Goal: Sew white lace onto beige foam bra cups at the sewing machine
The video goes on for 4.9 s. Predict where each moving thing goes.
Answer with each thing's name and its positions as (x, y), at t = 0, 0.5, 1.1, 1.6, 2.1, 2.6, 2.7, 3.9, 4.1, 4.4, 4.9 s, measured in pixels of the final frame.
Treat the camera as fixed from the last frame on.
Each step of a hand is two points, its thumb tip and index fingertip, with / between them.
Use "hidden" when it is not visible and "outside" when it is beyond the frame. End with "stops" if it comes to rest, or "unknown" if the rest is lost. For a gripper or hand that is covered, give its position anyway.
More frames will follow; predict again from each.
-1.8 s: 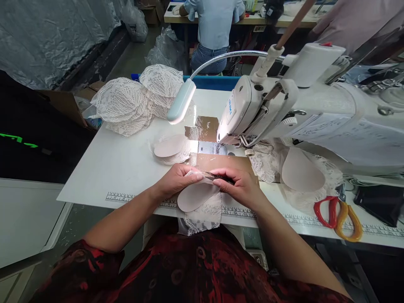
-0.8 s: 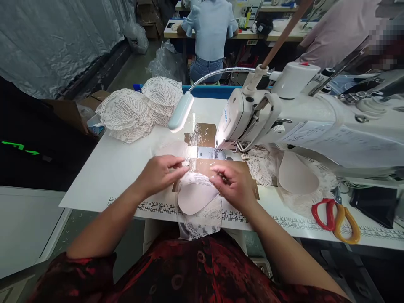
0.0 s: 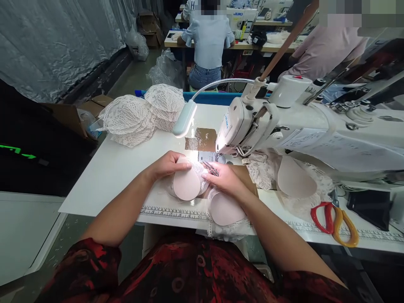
beige foam bra cup with white lace: (187, 182) (189, 184) (189, 190) (190, 190) (193, 188) (189, 190) (189, 190) (189, 187) (191, 191) (196, 186) (196, 187)
left hand: (193, 165)/(190, 169) (194, 173)/(199, 159) (203, 176)/(204, 178) (204, 178)/(196, 184) (188, 181)/(192, 177) (198, 178)/(199, 173) (199, 178)/(199, 174) (203, 174)/(203, 175) (202, 173)/(205, 177) (191, 173)/(195, 171) (197, 175)/(198, 170)
right hand: (202, 174)/(202, 168) (204, 174)/(201, 176) (214, 169)/(207, 165) (206, 176)/(203, 176) (207, 178)/(209, 184) (203, 175)/(205, 179) (203, 174)/(204, 177) (205, 172)/(203, 171) (201, 176)/(200, 169) (207, 173)/(208, 175) (208, 171)/(208, 176)

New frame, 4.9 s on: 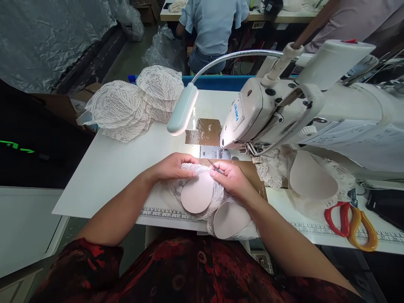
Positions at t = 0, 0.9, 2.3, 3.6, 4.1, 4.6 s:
beige foam bra cup with white lace: (197, 192) (187, 200) (206, 169) (202, 155) stops
small dark thread snips: (217, 168) (230, 181) (226, 175) (225, 175) (223, 177) (223, 173)
left hand: (198, 175)/(199, 169) (194, 184)/(189, 186) (213, 168)/(219, 155) (212, 167)/(221, 161) (214, 164)/(220, 157) (214, 163)/(218, 155)
right hand: (211, 170)/(211, 175) (224, 181)/(218, 189) (226, 175)/(220, 167) (227, 173)/(219, 164) (224, 176)/(218, 167) (232, 172)/(221, 165)

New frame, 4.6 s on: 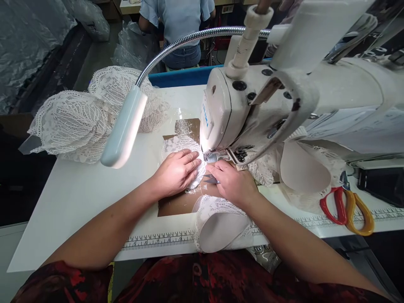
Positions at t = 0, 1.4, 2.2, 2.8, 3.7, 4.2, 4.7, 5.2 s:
beige foam bra cup with white lace: (184, 162) (184, 163) (183, 163) (183, 168) (183, 205) (190, 205) (190, 203) (190, 207)
small dark thread snips: (210, 179) (212, 184) (211, 178) (210, 183) (213, 180) (218, 183) (216, 183) (211, 177)
left hand: (197, 172)/(202, 160) (194, 177)/(202, 169) (197, 178)/(199, 162) (201, 200)/(192, 186) (196, 192)/(192, 186) (192, 185)/(186, 186) (190, 184)/(187, 181) (198, 185)/(198, 184)
right hand: (220, 177)/(207, 170) (210, 183)/(206, 174) (218, 180)/(207, 171) (211, 185)/(204, 179) (205, 185)/(200, 170) (206, 183)/(205, 187) (207, 184)/(206, 186) (210, 179)/(204, 172)

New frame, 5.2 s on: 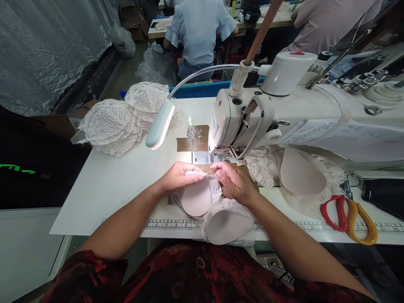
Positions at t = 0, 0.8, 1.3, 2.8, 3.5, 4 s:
beige foam bra cup with white lace: (196, 196) (197, 200) (196, 205) (107, 131) hidden hidden
beige foam bra cup with loose lace: (302, 174) (302, 174) (302, 174) (302, 174) (306, 173) (271, 217)
left hand: (205, 178)/(204, 178) (207, 182)/(207, 182) (211, 186)/(202, 190) (125, 129)/(111, 109) (184, 183)/(186, 168) (293, 202)/(283, 202)
right hand: (215, 174)/(210, 169) (211, 178)/(211, 180) (207, 178)/(208, 181) (164, 133)/(153, 119) (322, 182)/(328, 177) (267, 241)/(260, 240)

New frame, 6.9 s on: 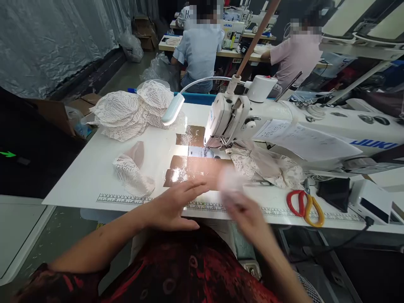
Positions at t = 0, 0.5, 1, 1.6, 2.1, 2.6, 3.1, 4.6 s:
beige foam bra cup with loose lace: (230, 183) (201, 196) (201, 206) (193, 198) (193, 185) (191, 200) (191, 202) (167, 177)
left hand: (196, 232)/(211, 195) (177, 204)/(177, 212) (190, 200)/(190, 209) (189, 179)/(187, 196) (198, 198)/(201, 184) (181, 201)/(184, 176) (188, 197)/(190, 193) (170, 156)/(168, 157)
right hand: (225, 211)/(219, 209) (224, 193)/(229, 194) (206, 204)/(203, 187) (204, 193)/(203, 199) (200, 179)/(201, 188) (192, 196)/(193, 196) (192, 189)/(195, 196) (199, 193)/(191, 183)

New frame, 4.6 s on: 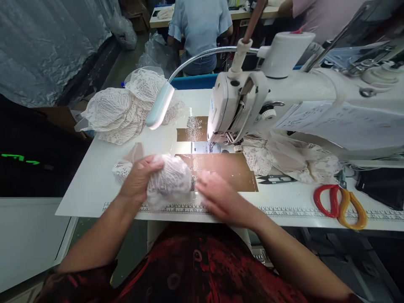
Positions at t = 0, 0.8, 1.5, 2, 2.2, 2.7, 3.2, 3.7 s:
beige foam bra cup with loose lace: (169, 180) (195, 163) (193, 153) (193, 150) (192, 150) (192, 149) (192, 150) (196, 155)
left hand: (166, 162)/(166, 161) (212, 168)/(207, 176) (208, 157)/(212, 153) (206, 154)/(212, 148) (205, 153)/(210, 146) (203, 155)/(208, 146) (210, 146)/(214, 142) (222, 137)/(222, 140)
right hand: (205, 199)/(195, 186) (217, 169)/(212, 171) (220, 162)/(211, 157) (220, 163)/(209, 157) (221, 163)/(211, 159) (217, 161)/(209, 157) (215, 161)/(208, 160) (217, 162)/(210, 161)

